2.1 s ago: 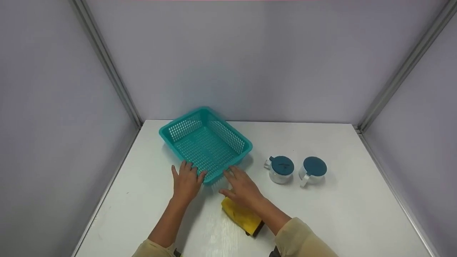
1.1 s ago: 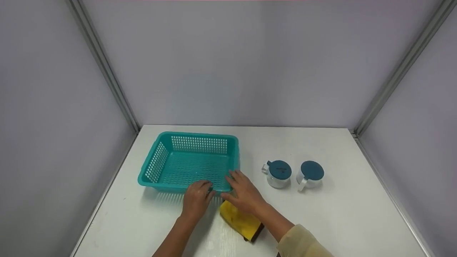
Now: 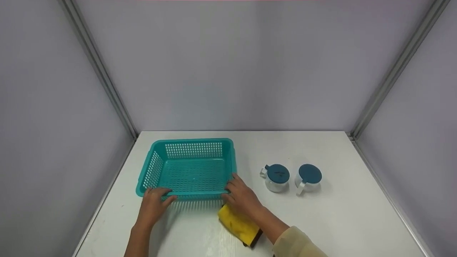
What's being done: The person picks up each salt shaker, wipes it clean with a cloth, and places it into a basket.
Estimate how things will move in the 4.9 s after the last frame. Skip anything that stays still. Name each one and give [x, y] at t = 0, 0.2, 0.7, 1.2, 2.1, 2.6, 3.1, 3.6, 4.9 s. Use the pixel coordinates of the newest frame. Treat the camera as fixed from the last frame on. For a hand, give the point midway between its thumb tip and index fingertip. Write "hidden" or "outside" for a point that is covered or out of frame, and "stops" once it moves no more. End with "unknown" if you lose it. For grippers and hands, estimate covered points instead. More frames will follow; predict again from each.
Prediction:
yellow cloth: [239, 225] [239, 225] [239, 225] [239, 225] [240, 221] [243, 223] [261, 217] [294, 214] [299, 211]
left hand: [173, 194] [173, 194] [171, 194] [170, 193] [170, 193] [170, 193] [191, 185] [228, 179] [262, 161]
right hand: [222, 190] [222, 190] [220, 192] [219, 191] [232, 214] [234, 218] [255, 211] [291, 207] [294, 209]

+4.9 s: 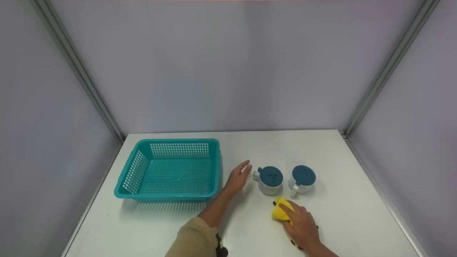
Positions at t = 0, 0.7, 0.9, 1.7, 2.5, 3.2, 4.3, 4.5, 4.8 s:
salt shaker with blue lid: [270, 180] [270, 180] [270, 180] [266, 182] [254, 185] stops
left hand: [249, 163] [257, 165] [257, 167] [254, 179] [242, 186] stops

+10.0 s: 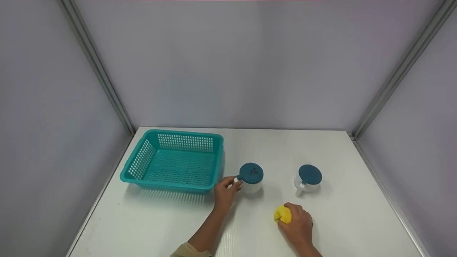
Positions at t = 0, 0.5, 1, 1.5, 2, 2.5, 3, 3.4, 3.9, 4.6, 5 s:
yellow cloth: [283, 214] [281, 214] [283, 218] [281, 216] [279, 216] [273, 201] [266, 196] [263, 196] [255, 199] [249, 201] [246, 200]
right hand: [280, 213] [279, 212] [281, 217] [277, 215] [278, 213] [272, 200] [264, 195] [260, 194] [253, 197] [247, 198] [243, 198]

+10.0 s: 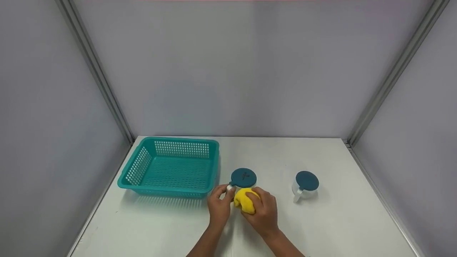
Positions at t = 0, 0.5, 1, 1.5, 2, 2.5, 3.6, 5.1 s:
yellow cloth: [246, 201] [249, 198] [248, 198] [251, 197] [254, 192] [252, 191] [256, 193] [254, 196]
left hand: [232, 188] [230, 186] [230, 184] [228, 182] [229, 183] [228, 182] [225, 181] [224, 181]
right hand: [243, 198] [247, 195] [247, 195] [249, 194] [253, 188] [251, 188] [254, 190] [251, 194]

